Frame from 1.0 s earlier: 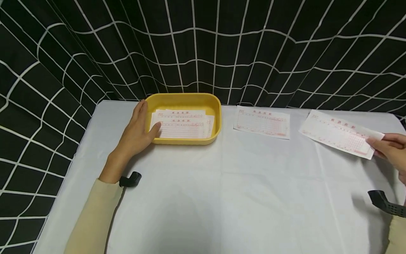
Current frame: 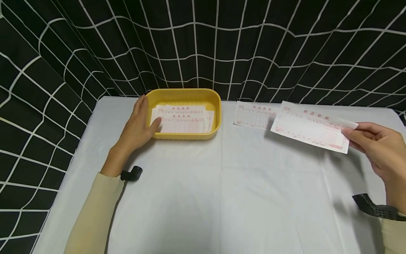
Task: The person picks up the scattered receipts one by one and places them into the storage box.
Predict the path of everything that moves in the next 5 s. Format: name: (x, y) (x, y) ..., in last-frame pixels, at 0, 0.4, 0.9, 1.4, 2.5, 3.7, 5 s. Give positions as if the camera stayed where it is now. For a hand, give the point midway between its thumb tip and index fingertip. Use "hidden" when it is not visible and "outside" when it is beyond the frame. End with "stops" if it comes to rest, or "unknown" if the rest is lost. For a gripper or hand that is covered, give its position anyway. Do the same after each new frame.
white receipt with red print: (313, 127) (281, 122) (256, 112) (230, 113) (196, 111) (180, 122) (180, 122)
right hand: (338, 130) (308, 123) (286, 113) (260, 109) (226, 106) (263, 100) (279, 116)

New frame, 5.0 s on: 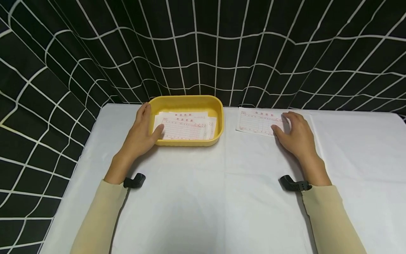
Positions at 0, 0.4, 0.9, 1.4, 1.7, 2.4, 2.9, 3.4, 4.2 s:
white receipt with red print: (263, 123) (263, 123) (263, 123) (263, 123) (263, 123) (262, 122) (260, 122) (259, 113) (213, 112)
right hand: (281, 121) (282, 120) (282, 119) (281, 120) (284, 122) (287, 124) (286, 122) (287, 114) (245, 110)

